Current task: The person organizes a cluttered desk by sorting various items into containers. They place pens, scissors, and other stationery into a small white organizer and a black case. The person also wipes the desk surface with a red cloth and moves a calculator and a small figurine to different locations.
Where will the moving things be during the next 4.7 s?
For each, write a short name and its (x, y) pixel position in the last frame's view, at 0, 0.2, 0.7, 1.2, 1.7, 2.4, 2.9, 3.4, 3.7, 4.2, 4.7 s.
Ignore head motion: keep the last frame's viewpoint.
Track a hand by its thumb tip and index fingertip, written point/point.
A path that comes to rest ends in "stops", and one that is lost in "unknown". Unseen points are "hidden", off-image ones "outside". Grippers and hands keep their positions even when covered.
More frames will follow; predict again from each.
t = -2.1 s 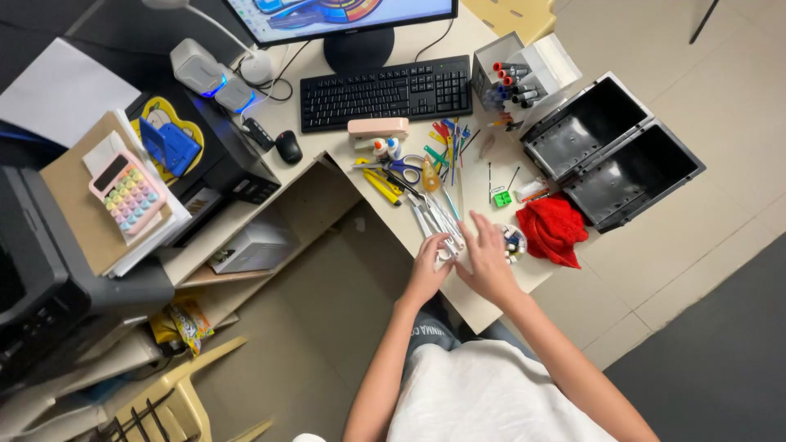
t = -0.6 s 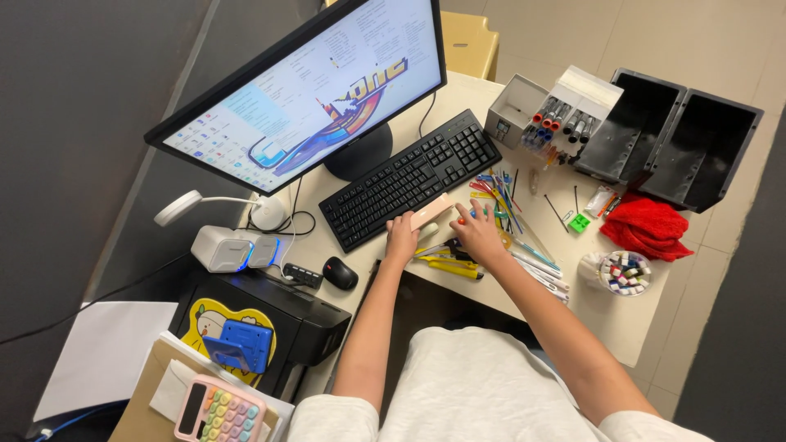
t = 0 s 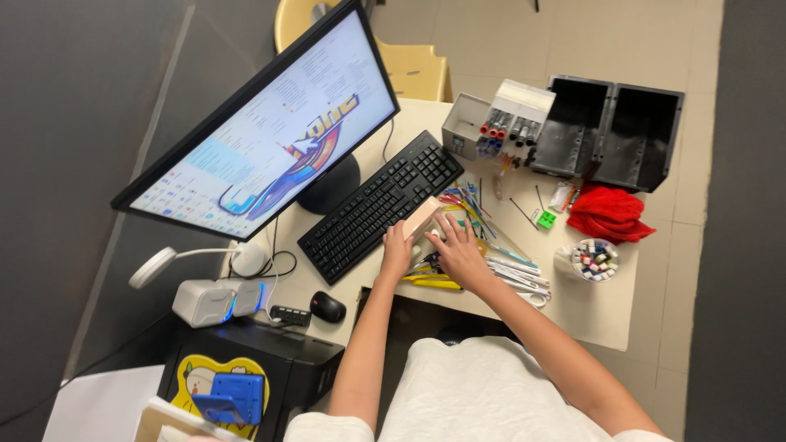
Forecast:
pink stapler: (421, 217) (420, 209) (461, 205) (524, 243) (522, 251) (517, 221) (526, 204) (534, 210) (536, 222) (594, 287) (722, 338)
grey-white organizer box: (465, 125) (465, 125) (465, 125) (465, 125) (465, 125) (465, 125) (459, 119) (430, 108) (443, 161) (547, 294) (624, 327)
left hand: (411, 238)/(403, 220) (409, 231)/(400, 213) (455, 232)/(442, 212) (477, 264)/(478, 244) (441, 253)/(443, 239) (469, 177)/(460, 151) (467, 153)/(461, 140) (435, 129)/(424, 136) (440, 193)/(426, 197) (535, 324)/(532, 253) (607, 351)/(628, 297)
right hand: (442, 259)/(427, 233) (446, 256)/(435, 228) (468, 219)/(474, 209) (532, 237)/(519, 233) (532, 245)/(514, 243) (508, 240)/(520, 220) (521, 221)/(526, 212) (535, 225)/(540, 217) (546, 235)/(539, 221) (598, 311)/(597, 294) (741, 365)/(726, 343)

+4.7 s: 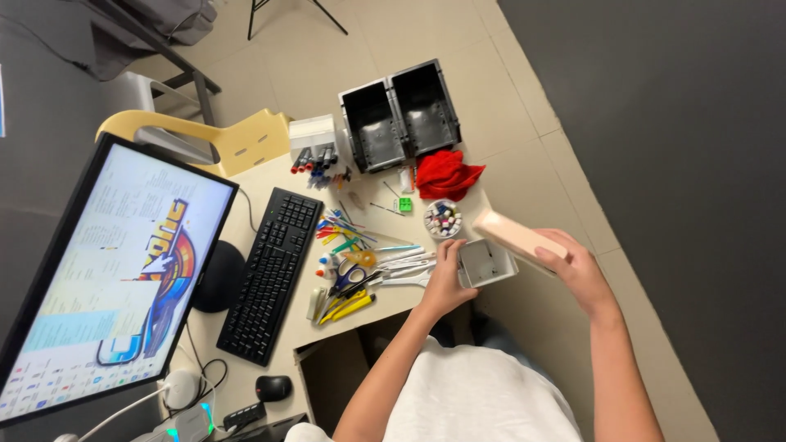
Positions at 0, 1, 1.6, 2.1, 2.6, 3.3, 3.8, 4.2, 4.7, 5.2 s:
pink stapler: (519, 237) (487, 238) stops
grey-white organizer box: (484, 262) (492, 253) (490, 251) (492, 254) (491, 253) (498, 249) stops
small cream stapler: (316, 303) (316, 303) (316, 303) (316, 303) (316, 303) (316, 303) (316, 303) (311, 305) (324, 294) (423, 279)
left hand: (475, 291)/(464, 240) (498, 280)/(472, 236) (497, 281)/(468, 234) (494, 283)/(471, 236) (500, 279)/(470, 233) (374, 277)/(366, 267) (320, 315)/(301, 299) (310, 318)/(302, 309) (324, 311)/(315, 301) (414, 290)/(421, 267)
right hand: (538, 250)/(531, 237) (478, 246)/(491, 220) (499, 267)/(487, 232) (505, 240)/(503, 229) (508, 251)/(497, 226) (397, 298)/(382, 280) (358, 310)/(346, 304) (350, 320)/(342, 318) (323, 294)/(327, 280) (429, 294)/(425, 266)

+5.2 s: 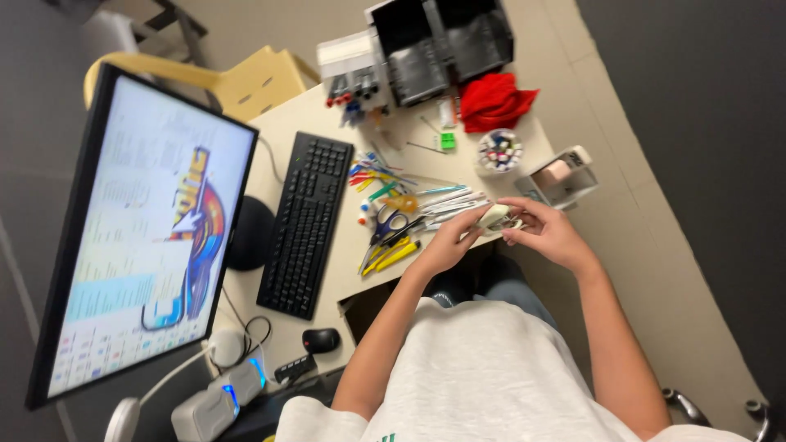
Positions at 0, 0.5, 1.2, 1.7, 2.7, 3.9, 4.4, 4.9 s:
small cream stapler: (494, 219) (576, 188) (543, 178) hidden hidden hidden hidden hidden
left hand: (482, 232)/(490, 206) (548, 200)/(550, 159) (545, 200)/(540, 168) (549, 200)/(543, 173) (529, 200)/(533, 182) (379, 276)/(370, 263) (377, 286)/(371, 273) (372, 278)/(366, 272)
right hand: (507, 234)/(499, 204) (577, 194)/(587, 179) (550, 197)/(552, 190) (545, 192)/(563, 173) (560, 187)/(573, 170) (411, 266)/(401, 260) (418, 247)/(408, 243) (414, 251)/(402, 239)

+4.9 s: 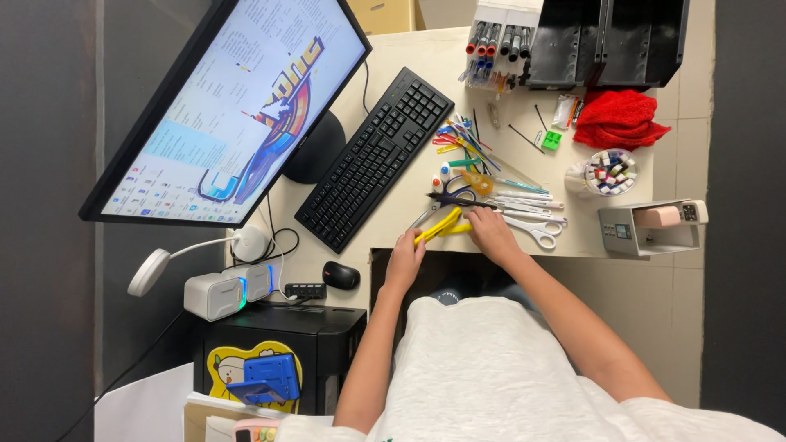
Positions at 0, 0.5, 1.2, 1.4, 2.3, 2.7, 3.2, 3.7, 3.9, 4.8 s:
yellow utility knife: (440, 225) (530, 226) (733, 244) (714, 240) (693, 242) (665, 244) (661, 245) (660, 238) stops
yellow marker with black tip: (457, 230) (457, 230) (457, 230) (457, 230) (457, 230) (457, 230) (457, 230) (481, 232) (514, 239) (655, 240)
left hand: (422, 240)/(418, 232) (491, 228)/(501, 226) (564, 248)/(568, 241) (562, 251)/(565, 246) (551, 251)/(556, 248) (540, 253)/(546, 248) (513, 245)/(516, 239) (481, 240)/(483, 230) (517, 251)/(513, 240) (562, 260)/(569, 245)
right hand: (472, 233)/(466, 216) (559, 212)/(551, 200) (733, 235)/(748, 227) (718, 229)/(733, 223) (693, 243)/(711, 239) (661, 247)/(676, 242) (650, 251)/(670, 245) (572, 248)/(576, 240) (545, 251)/(558, 230) (666, 237)/(674, 237)

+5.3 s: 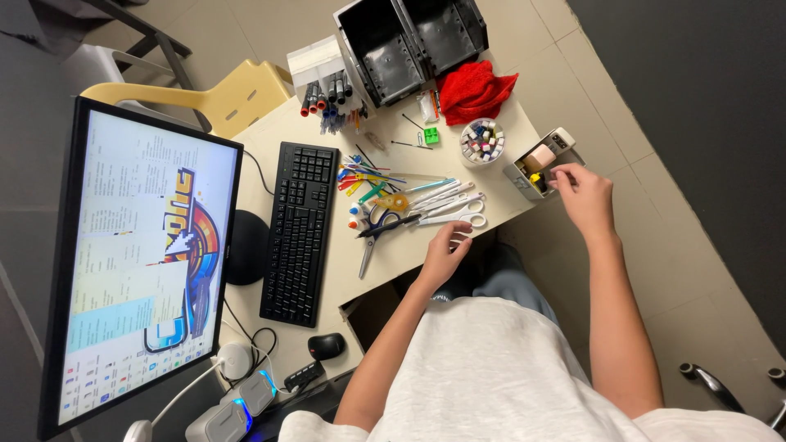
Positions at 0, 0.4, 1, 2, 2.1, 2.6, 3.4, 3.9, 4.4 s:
black pen: (388, 226) (388, 226) (396, 241) (592, 170) (593, 164) (555, 179) (560, 173) hidden hidden
blue-handled scissors: (375, 232) (375, 232) (375, 232) (375, 232) (375, 232) (375, 232) (375, 232) (379, 230) (393, 233)
left hand: (469, 241)/(470, 227) (446, 235)/(443, 225) (386, 252)/(382, 241) (469, 228)/(469, 206) (470, 232)/(472, 213) (465, 239)/(469, 223) (447, 239)/(447, 224) (381, 256)/(369, 239) (398, 251)/(399, 259)
right hand: (559, 171)/(555, 169) (528, 181)/(524, 176) (426, 264)/(422, 261) (601, 161)/(592, 164) (604, 157)/(604, 156) (547, 178)/(553, 177) (569, 167)/(562, 171) (447, 226)/(450, 225) (431, 249)/(434, 248)

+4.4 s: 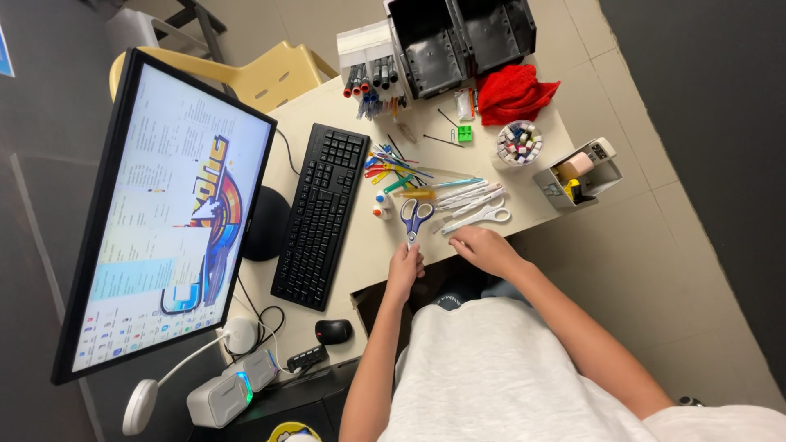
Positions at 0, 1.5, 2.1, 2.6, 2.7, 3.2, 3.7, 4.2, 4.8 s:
blue-handled scissors: (413, 226) (587, 186) (592, 193) (594, 195) (594, 195) (594, 195) (594, 195) (594, 195) hidden
white glue bottle with orange cap: (381, 214) (381, 214) (381, 214) (377, 215) (376, 215) (373, 232) (485, 194) (617, 165) hidden
white glue bottle with blue cap: (383, 201) (383, 201) (383, 201) (383, 201) (383, 201) (382, 218) (519, 179) (663, 159) hidden
left hand: (417, 244)/(417, 252) (525, 226)/(530, 216) (505, 227)/(510, 215) (393, 205)/(375, 190) (383, 210)/(365, 198) (376, 227)/(373, 225) (481, 199)/(475, 190) (629, 176)/(621, 172) (599, 177)/(604, 175)
right hand: (454, 244)/(457, 243) (593, 185)/(603, 177) (592, 191)/(607, 164) (447, 230)/(439, 216) (422, 229)/(412, 218) (391, 210)/(384, 209) (541, 186)/(535, 172) (689, 159)/(683, 148) (626, 171)/(624, 166)

